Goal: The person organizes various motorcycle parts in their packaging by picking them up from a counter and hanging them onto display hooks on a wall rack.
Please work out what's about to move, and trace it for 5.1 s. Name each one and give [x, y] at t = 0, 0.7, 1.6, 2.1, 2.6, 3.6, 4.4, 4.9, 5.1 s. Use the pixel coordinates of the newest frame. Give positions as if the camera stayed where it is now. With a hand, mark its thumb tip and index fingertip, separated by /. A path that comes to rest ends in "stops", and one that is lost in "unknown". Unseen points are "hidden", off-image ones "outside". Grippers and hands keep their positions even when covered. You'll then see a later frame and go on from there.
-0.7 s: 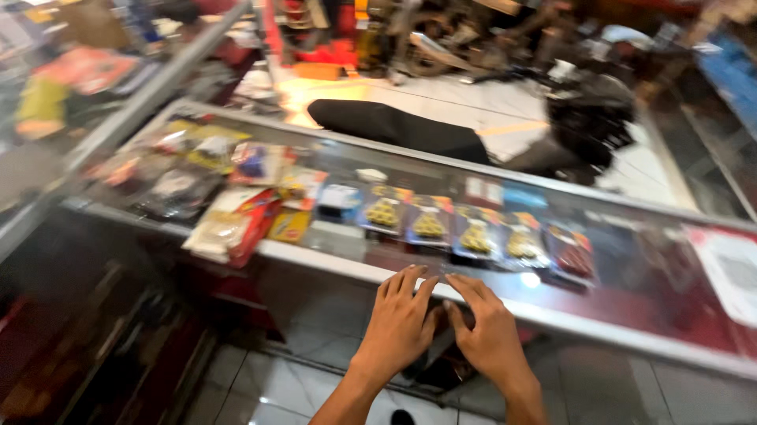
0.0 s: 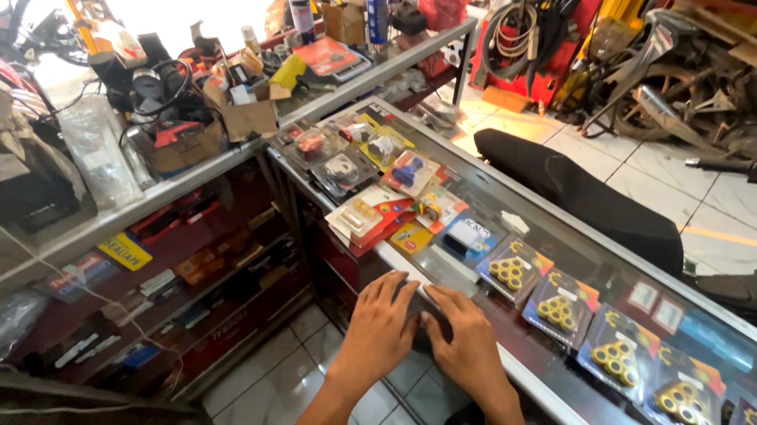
black blister pack with blue part: [334, 123] [334, 123] [366, 150] [377, 160] [380, 160] [434, 119] [496, 304] outside outside
left hand: [416, 318]/[415, 283] [340, 232]/[343, 203] [363, 133]/[359, 122] [380, 166]/[377, 156] [390, 158]/[380, 134] [441, 107]/[445, 84] [533, 287]/[534, 282] outside outside
right hand: [425, 317]/[426, 287] [352, 242]/[361, 217] [376, 140]/[384, 125] [396, 149]/[400, 142] [400, 149]/[405, 145] [448, 156]/[444, 149] [518, 360]/[522, 341] outside outside

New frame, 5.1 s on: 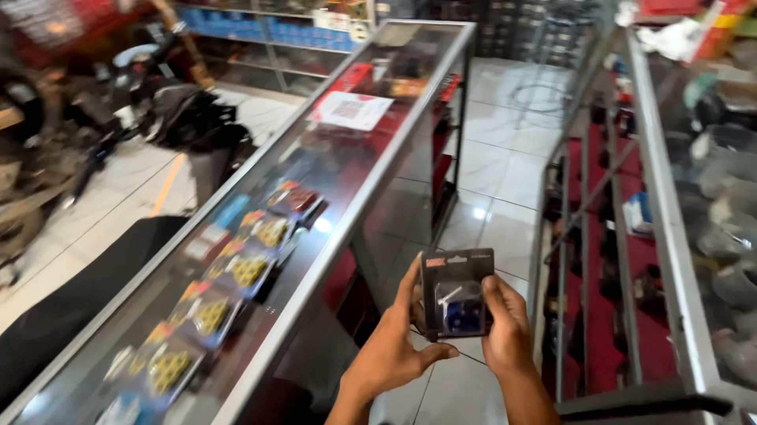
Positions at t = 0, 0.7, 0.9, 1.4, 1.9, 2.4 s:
black blister pack with blue part: [458, 294] [554, 274] [582, 256] [669, 202] outside outside
left hand: [457, 356]/[415, 255] [528, 303]/[558, 222] [562, 293]/[587, 206] [689, 165]/[686, 168] outside outside
right hand: [493, 278]/[465, 274] [583, 267]/[566, 258] [616, 252]/[602, 242] [704, 206]/[697, 198] outside outside

